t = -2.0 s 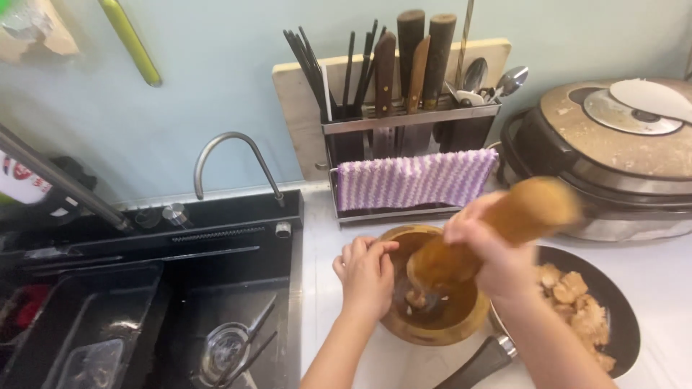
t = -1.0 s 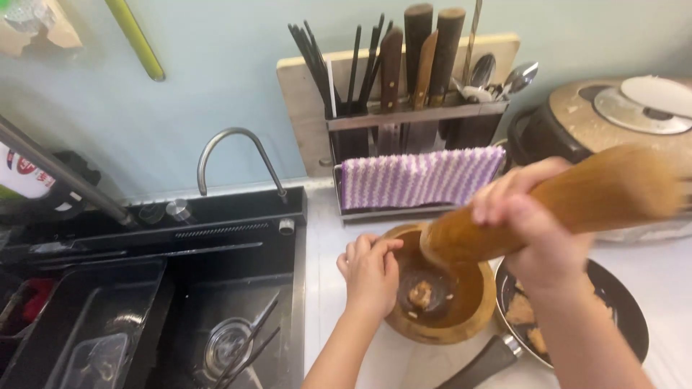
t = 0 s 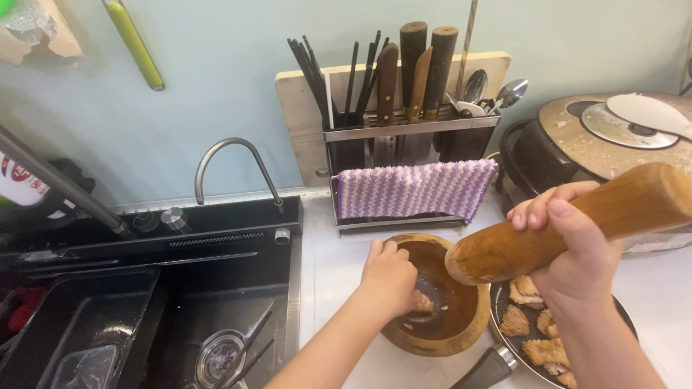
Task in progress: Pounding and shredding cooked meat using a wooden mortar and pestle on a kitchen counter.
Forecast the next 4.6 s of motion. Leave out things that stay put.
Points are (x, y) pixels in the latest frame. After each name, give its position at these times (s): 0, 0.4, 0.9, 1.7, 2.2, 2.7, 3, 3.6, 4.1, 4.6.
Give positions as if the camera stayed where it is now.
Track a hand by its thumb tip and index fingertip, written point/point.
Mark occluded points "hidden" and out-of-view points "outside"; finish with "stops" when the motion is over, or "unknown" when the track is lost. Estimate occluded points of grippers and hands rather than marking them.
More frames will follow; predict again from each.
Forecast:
wooden pestle: (568, 225) (451, 259) (443, 263) (451, 264) (455, 266) (468, 245) (441, 265) (494, 254) (560, 237) (563, 239)
left hand: (429, 301)/(403, 278) (377, 267)/(385, 254) (369, 262)/(379, 251) (370, 260)/(368, 238) (374, 262)/(375, 242) (380, 264)/(379, 257) (378, 260)/(380, 257) (391, 274)/(383, 270) (395, 281)/(385, 278) (412, 315)/(403, 310)
right hand: (552, 209)/(561, 206) (427, 256)/(434, 244) (415, 261)/(424, 246) (428, 263)/(439, 243) (430, 262)/(438, 251) (443, 228)/(450, 229) (417, 264)/(421, 259) (455, 253)/(469, 242) (569, 224)/(574, 219) (577, 224)/(585, 219)

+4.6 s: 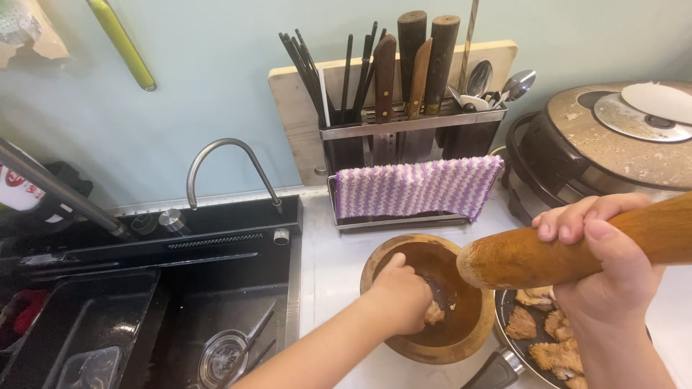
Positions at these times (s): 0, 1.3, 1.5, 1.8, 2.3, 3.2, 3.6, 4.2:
wooden pestle: (575, 244) outside outside (668, 265) (548, 238) (496, 266) (474, 266) (607, 264)
left hand: (415, 317)/(405, 312) (558, 284)/(540, 290) (543, 300)/(536, 298) (415, 236)/(419, 226) (376, 293)/(389, 266) (377, 289)/(389, 260) (374, 292)/(386, 259) (423, 316)/(405, 288)
right hand: (590, 229)/(600, 223) outside outside outside (500, 229)/(511, 223) (456, 267)/(469, 252) (433, 264)/(450, 249) (636, 241)/(651, 236)

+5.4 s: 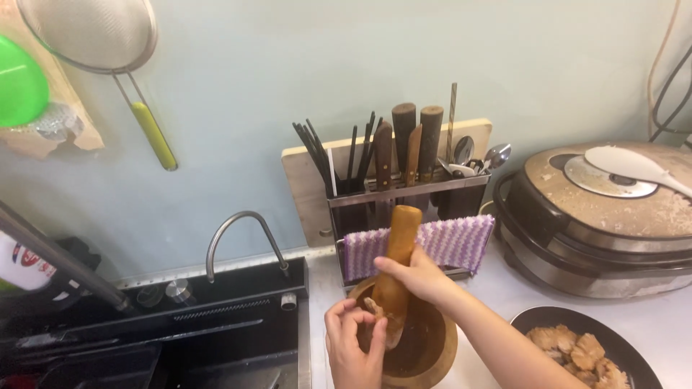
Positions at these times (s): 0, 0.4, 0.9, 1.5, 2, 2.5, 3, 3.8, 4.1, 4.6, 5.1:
wooden pestle: (396, 272) (404, 280) (403, 288) stops
black frying pan: (582, 362) (582, 362) (582, 362) outside outside stops
piece of cooked meat: (373, 308) (399, 304) (517, 316) (602, 387) (576, 376) (620, 364) (629, 361) (609, 373) (602, 365) (608, 352) (625, 369)
left hand: (385, 326)/(374, 325) (407, 317)/(395, 320) (522, 334)/(511, 333) outside outside (559, 388)/(536, 375) (570, 386)/(547, 378) outside outside outside (634, 384)/(624, 384)
right hand: (381, 264)/(389, 250) (399, 268)/(411, 261) (532, 304)/(524, 279) (663, 383)/(647, 364) (573, 370)/(570, 348) (630, 380)/(634, 371) (639, 379)/(644, 377) (616, 385)/(618, 377) (610, 374)/(610, 368) (613, 370)/(619, 364) (651, 372)/(621, 351)

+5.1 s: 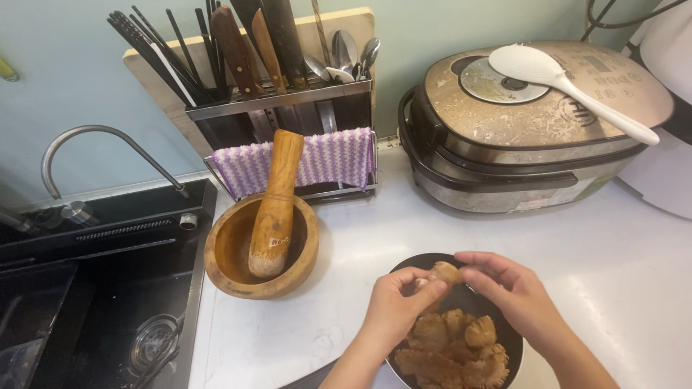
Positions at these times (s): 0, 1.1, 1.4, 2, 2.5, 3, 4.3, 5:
piece of cooked meat: (441, 274) (413, 267) (407, 271) (413, 268) (416, 267) (413, 259) (421, 267) (412, 263)
left hand: (443, 287)/(439, 287) (436, 289)/(430, 274) (430, 291)/(423, 273) (438, 289)/(428, 265) (440, 286)/(431, 271) (426, 268)/(427, 260) (442, 285)/(435, 273) (435, 280)/(428, 264)
right hand: (467, 277)/(456, 259) (448, 288)/(447, 285) (472, 279)/(470, 278) (461, 292)/(458, 291) (453, 291)/(451, 294) (456, 282)/(449, 278) (458, 287)/(455, 288) (471, 278)/(466, 275)

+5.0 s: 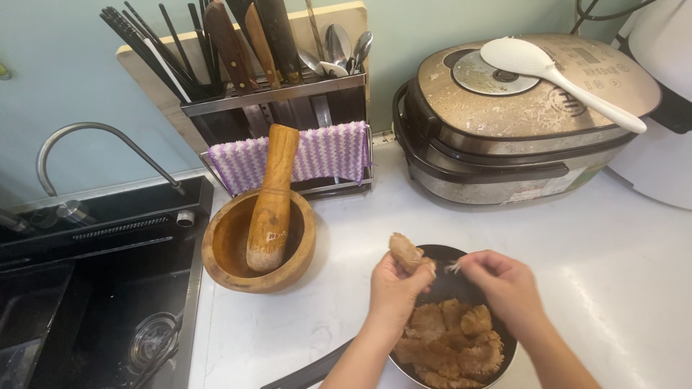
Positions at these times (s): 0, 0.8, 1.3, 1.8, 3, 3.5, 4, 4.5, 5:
piece of cooked meat: (408, 254) (414, 257) (406, 255) (433, 259) (415, 257) (410, 255) (409, 255) (406, 259) (415, 258)
left hand: (430, 269)/(423, 254) (435, 276)/(427, 257) (425, 275)/(420, 254) (449, 279)/(444, 279) (428, 272)/(428, 262) (426, 271)/(423, 257) (425, 270)/(423, 257) (423, 272)/(420, 262) (431, 273)/(429, 260)
right hand: (465, 267)/(461, 265) (463, 272)/(460, 272) (473, 266)/(465, 271) (456, 276)/(451, 280) (450, 277)/(447, 277) (455, 270)/(452, 272) (454, 272)/(450, 273) stops

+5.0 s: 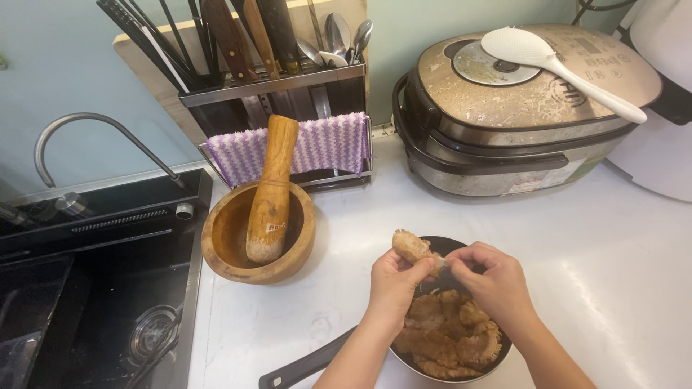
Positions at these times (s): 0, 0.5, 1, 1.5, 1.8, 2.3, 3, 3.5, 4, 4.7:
right hand: (454, 267)/(449, 267) (455, 263)/(452, 259) (466, 262)/(463, 258) (451, 265)/(447, 262) (466, 259)/(463, 255) (457, 265)/(453, 261) (447, 262)/(444, 260) (451, 265)/(447, 262) (454, 262)/(450, 262) (458, 260)/(457, 252)

